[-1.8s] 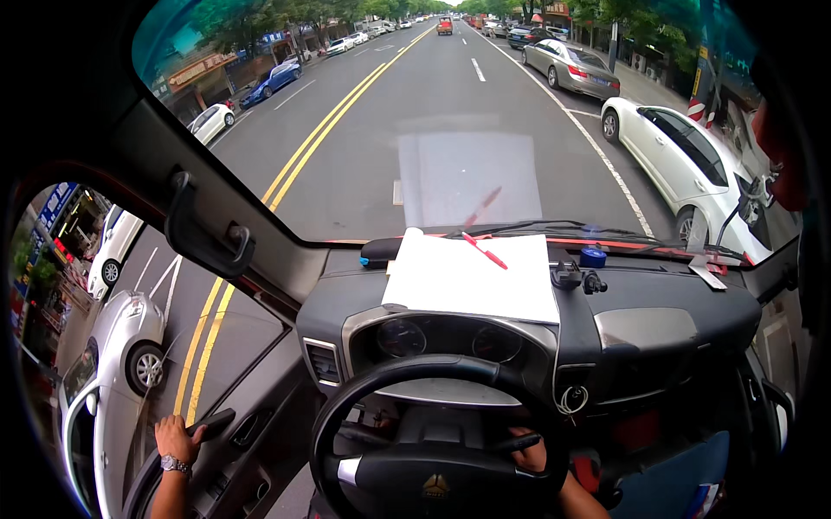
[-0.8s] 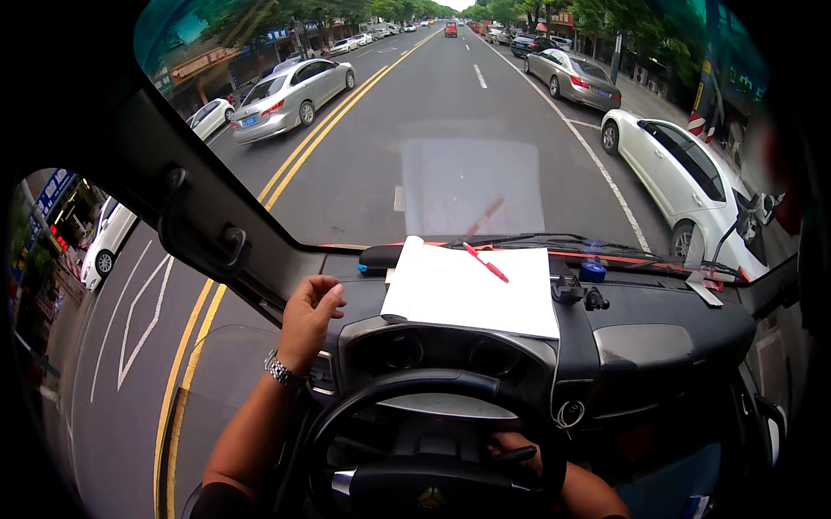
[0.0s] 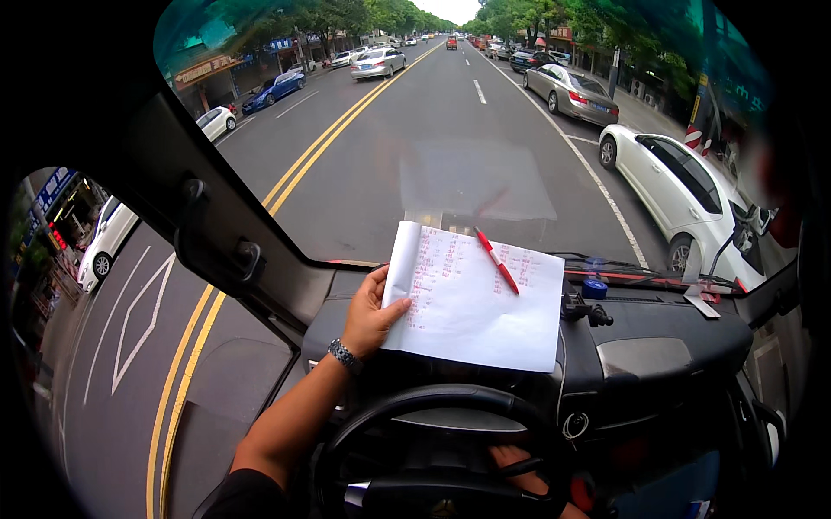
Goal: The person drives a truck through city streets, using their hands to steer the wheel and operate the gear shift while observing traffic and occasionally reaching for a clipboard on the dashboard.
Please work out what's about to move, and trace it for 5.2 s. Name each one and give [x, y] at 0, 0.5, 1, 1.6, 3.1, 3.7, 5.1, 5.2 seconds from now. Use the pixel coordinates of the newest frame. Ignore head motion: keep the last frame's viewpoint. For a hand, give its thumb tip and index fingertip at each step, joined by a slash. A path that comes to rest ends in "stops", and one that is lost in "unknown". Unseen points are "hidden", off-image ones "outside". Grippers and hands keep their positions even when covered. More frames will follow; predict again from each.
white notepad with red pen on it: [474, 297] [455, 273] [458, 274] [458, 272] [465, 275] stops
left hand: [410, 302]/[397, 270] [398, 286]/[391, 269] [400, 279]/[393, 269] [406, 283]/[399, 273] [335, 280]/[358, 283] [361, 448]/[355, 436] [336, 450]/[337, 443] [337, 426]/[335, 417]
right hand: [487, 460]/[489, 449] [496, 456]/[495, 446] [499, 455]/[497, 447] [502, 453]/[501, 446] [507, 465]/[508, 457] [508, 505]/[508, 497] [584, 489]/[599, 485] [584, 494]/[595, 487]

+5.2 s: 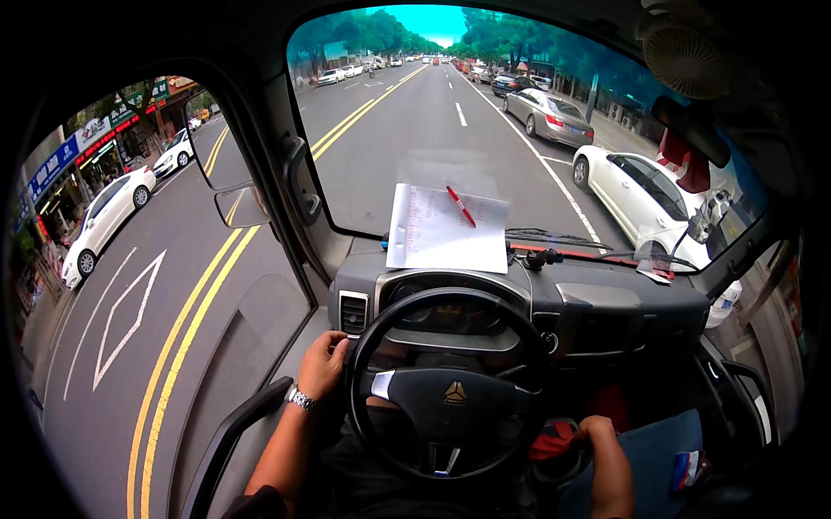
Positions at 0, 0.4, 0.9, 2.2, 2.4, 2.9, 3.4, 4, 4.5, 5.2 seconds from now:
gear shift lever with black knob: [595, 427] [594, 430] [582, 440] [595, 454] stops
left hand: [346, 343]/[343, 337] [397, 322]/[390, 313] [395, 321]/[386, 313] [401, 318]/[391, 311] [398, 322]/[388, 313] [385, 322]/[378, 317] [363, 336]/[361, 334] [367, 356]/[364, 352] [374, 367]/[368, 362] [374, 368]/[368, 363]
right hand: [570, 444]/[580, 440] [577, 449]/[582, 443] [567, 442]/[573, 441] outside outside [548, 514]/[555, 512] [537, 398]/[545, 391] [548, 380]/[555, 372] [556, 372]/[561, 363] [554, 377]/[560, 367]

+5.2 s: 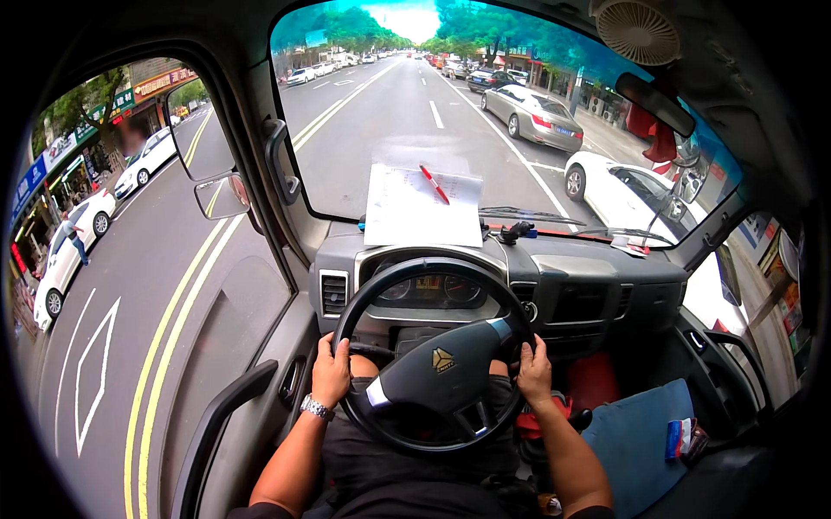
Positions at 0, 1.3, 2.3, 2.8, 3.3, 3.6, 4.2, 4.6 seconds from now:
left hand: [344, 340]/[339, 337] [343, 320]/[348, 319] [385, 295]/[371, 280] [382, 297]/[367, 283] [380, 300]/[364, 286] [379, 299]/[363, 286] [387, 293]/[373, 278] [394, 287]/[383, 269]
right hand: [524, 343]/[530, 336] [570, 347]/[579, 333] [506, 321]/[521, 293] [504, 318]/[519, 291] [504, 316]/[517, 288] [503, 316]/[516, 288] [508, 324]/[525, 298] [512, 336]/[530, 314]

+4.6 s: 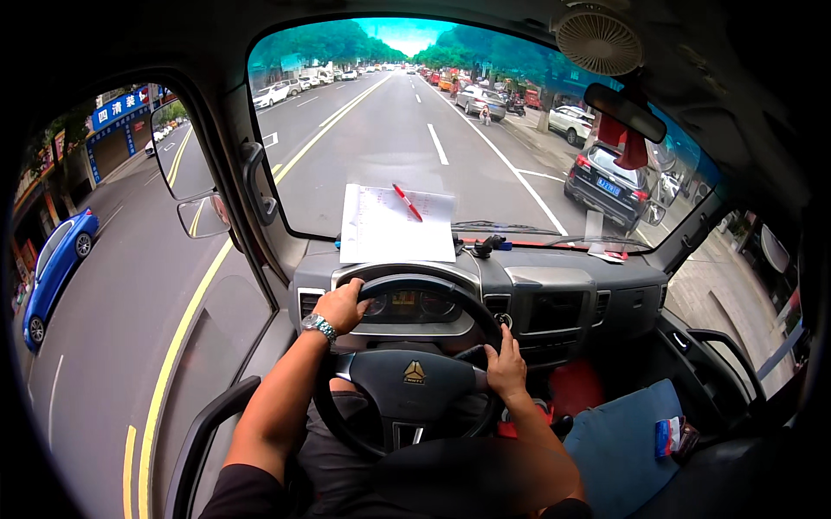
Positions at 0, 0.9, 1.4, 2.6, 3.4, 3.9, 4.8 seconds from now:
gear shift lever with black knob: [564, 424] [560, 404] [556, 413] [538, 383] hidden hidden [552, 403]
left hand: [369, 303]/[359, 286] [367, 304]/[357, 287] [366, 303]/[358, 285] [369, 302]/[360, 285] [349, 314]/[334, 300] [347, 315]/[334, 299] [358, 308]/[346, 292]
right hand: [487, 347]/[505, 325] [532, 406]/[545, 388] [542, 406]/[543, 403] [522, 372]/[527, 367] [470, 321]/[478, 301] [469, 322]/[478, 303] [479, 330]/[489, 312]

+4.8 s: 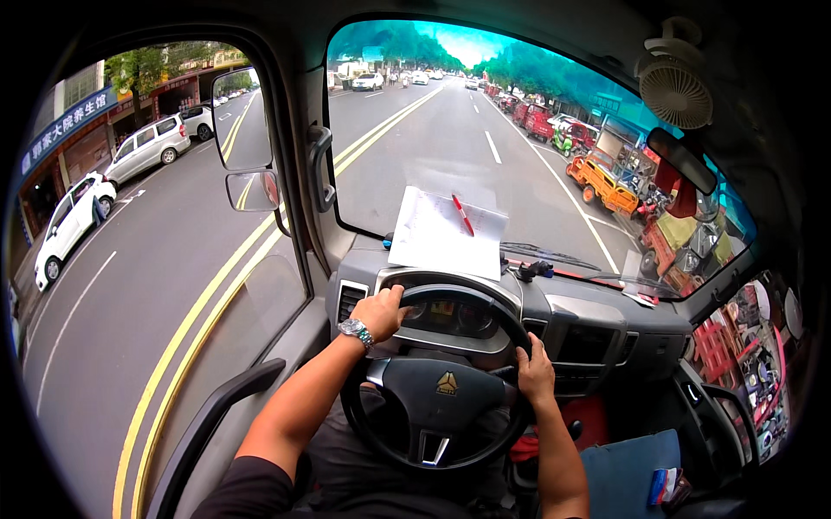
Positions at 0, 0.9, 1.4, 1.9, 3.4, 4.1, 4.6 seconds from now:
left hand: [407, 309]/[397, 293] [431, 301]/[413, 291] [427, 305]/[408, 293] [411, 311]/[392, 302] [409, 314]/[393, 299] [411, 314]/[396, 298] [417, 312]/[402, 297]
right hand: [519, 348]/[531, 331] [527, 363]/[538, 350] [528, 356]/[538, 341] [521, 343]/[531, 326] [522, 344]/[532, 327] [523, 346]/[533, 329] [526, 350]/[537, 333]

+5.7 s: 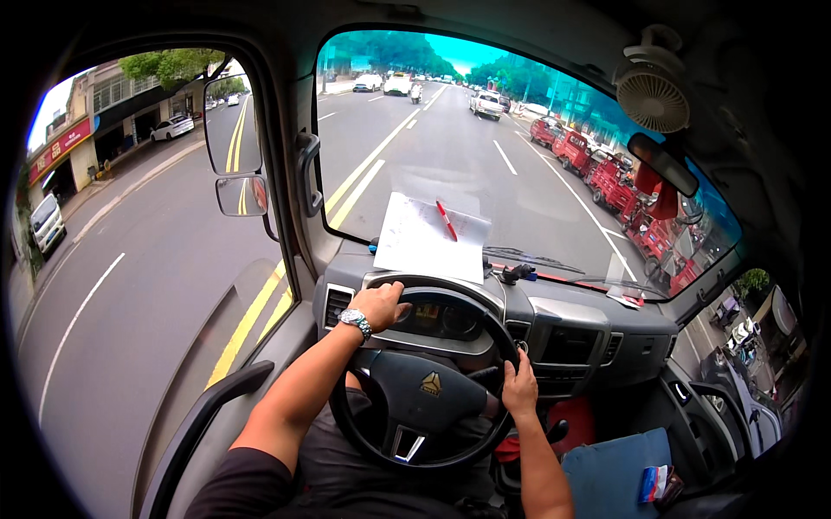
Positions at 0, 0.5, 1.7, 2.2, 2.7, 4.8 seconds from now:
left hand: [407, 306]/[395, 292] [410, 306]/[397, 293] [402, 310]/[386, 299] [398, 312]/[381, 301] [387, 320]/[371, 307] [426, 306]/[417, 291]
right hand: [508, 361]/[521, 348] [508, 366]/[522, 353] [508, 354]/[518, 340] [506, 348]/[516, 333] [502, 338]/[510, 323] [505, 386]/[519, 378]

